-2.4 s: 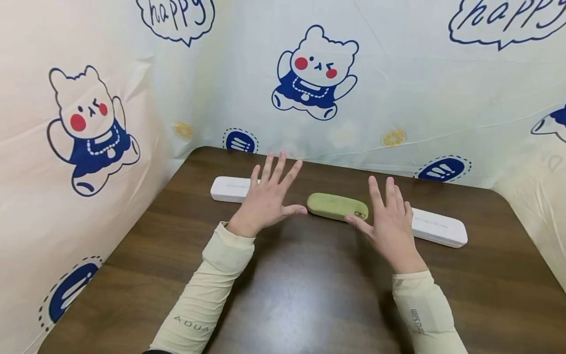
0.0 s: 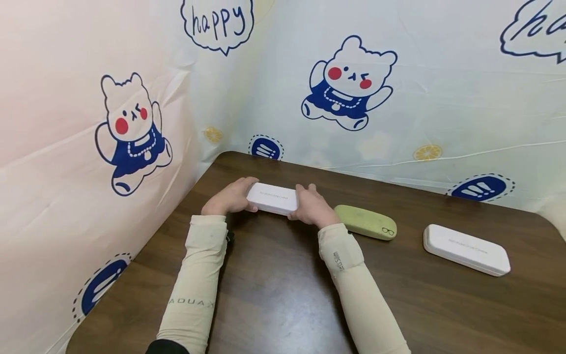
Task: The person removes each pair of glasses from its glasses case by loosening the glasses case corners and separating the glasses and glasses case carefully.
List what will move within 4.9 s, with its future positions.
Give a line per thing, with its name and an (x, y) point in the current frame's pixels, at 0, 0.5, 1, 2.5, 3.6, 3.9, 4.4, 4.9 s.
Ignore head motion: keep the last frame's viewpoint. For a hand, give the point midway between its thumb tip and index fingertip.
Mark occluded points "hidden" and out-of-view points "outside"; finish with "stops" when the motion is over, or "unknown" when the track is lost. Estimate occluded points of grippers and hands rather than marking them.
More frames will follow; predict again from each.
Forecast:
white glasses case: (272, 199) (294, 205) (322, 222) (359, 299) (366, 296) (367, 296) (371, 295) (383, 299)
clear-framed tinted glasses: hidden hidden hidden hidden hidden (359, 300) (364, 303) (376, 307)
left hand: (249, 194) (267, 201) (290, 217) (316, 290) (308, 297) (304, 298) (339, 305) (351, 295)
right hand: (283, 202) (306, 210) (333, 229) (377, 314) (374, 291) (381, 287) stops

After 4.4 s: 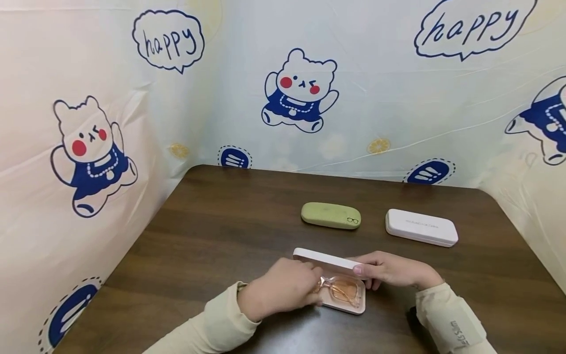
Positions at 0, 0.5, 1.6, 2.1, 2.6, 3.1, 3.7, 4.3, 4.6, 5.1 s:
clear-framed tinted glasses: (329, 288) (341, 291) (271, 262) (234, 250) (228, 253) (225, 252) stops
left hand: (307, 293) (317, 283) (253, 260) (213, 248) (208, 252) (254, 257) (285, 282) stops
right hand: (342, 269) (343, 269) (341, 267) (341, 267) (341, 267) (339, 265) (339, 265) (339, 269) (337, 274) (332, 285)

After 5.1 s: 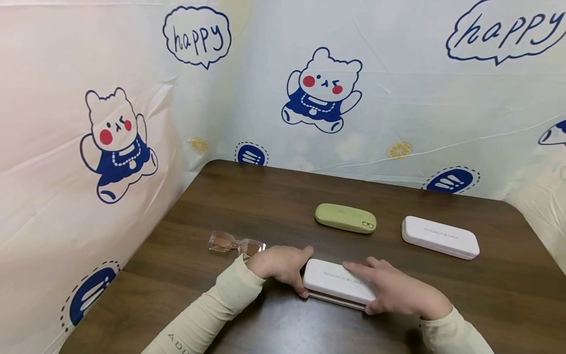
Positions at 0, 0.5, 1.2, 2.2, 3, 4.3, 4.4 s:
white glasses case: (340, 283) (339, 283) (341, 286) (319, 262) (270, 218) (258, 211) (258, 211)
left hand: (300, 281) (297, 281) (311, 286) (293, 253) (250, 215) (277, 205) (291, 207)
right hand: (346, 289) (346, 290) (346, 290) (325, 265) (275, 221) (314, 203) (330, 206)

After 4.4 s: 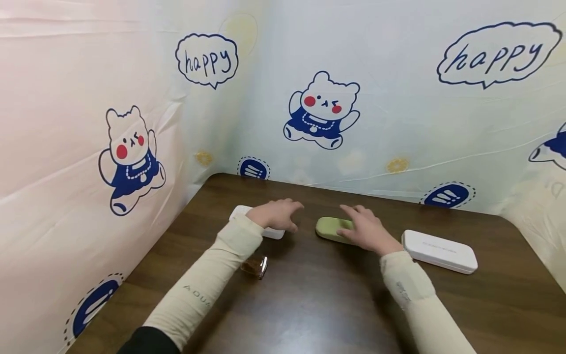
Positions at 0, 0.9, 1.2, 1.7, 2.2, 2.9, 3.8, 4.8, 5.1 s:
green glasses case: (338, 229) (353, 232) (354, 237) (353, 275) (351, 302) stops
left hand: (292, 218) (325, 228) (326, 235) (321, 273) (319, 310) (325, 309) (305, 316) (302, 320) (301, 320)
right hand: (330, 218) (352, 235) (354, 243) (355, 282) (357, 323) (356, 321) (355, 310) (361, 292) (357, 291)

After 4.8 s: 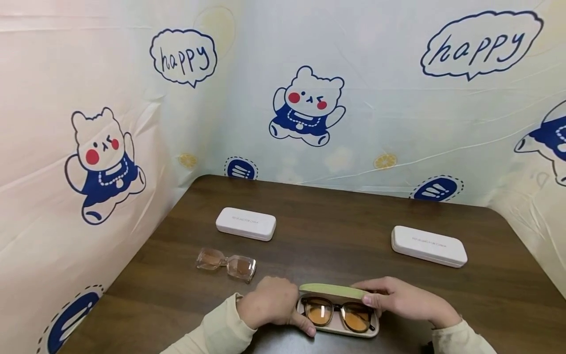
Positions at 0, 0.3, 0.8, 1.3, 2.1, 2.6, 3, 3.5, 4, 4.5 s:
green glasses case: (339, 310) (337, 309) (332, 309) (331, 309) (331, 310) (340, 316) (341, 315) (341, 318) (340, 321) (328, 324)
dark-framed amber sunglasses: (337, 313) (337, 313) (337, 313) (329, 311) (346, 326) (421, 319) (407, 283) (345, 278) (335, 279) (335, 279)
left hand: (291, 325) (290, 325) (291, 324) (292, 323) (290, 325) (289, 324) (290, 324) (291, 328) (292, 333) (292, 341)
right hand: (350, 294) (346, 293) (332, 318) (329, 314) (342, 328) (418, 311) (401, 284) (339, 280) (327, 298) (308, 328)

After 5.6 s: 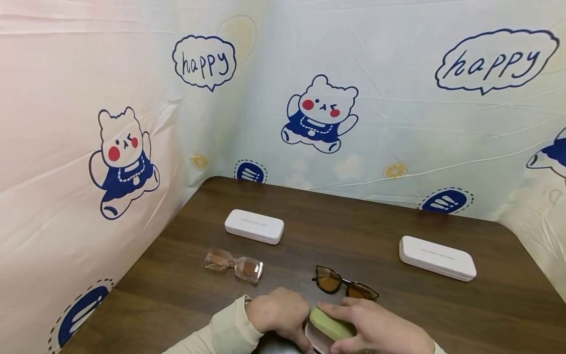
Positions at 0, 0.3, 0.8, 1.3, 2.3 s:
green glasses case: (337, 329) (337, 331) (327, 338) (337, 332) hidden
right hand: (315, 328) (314, 330) (304, 338) (318, 331) unknown

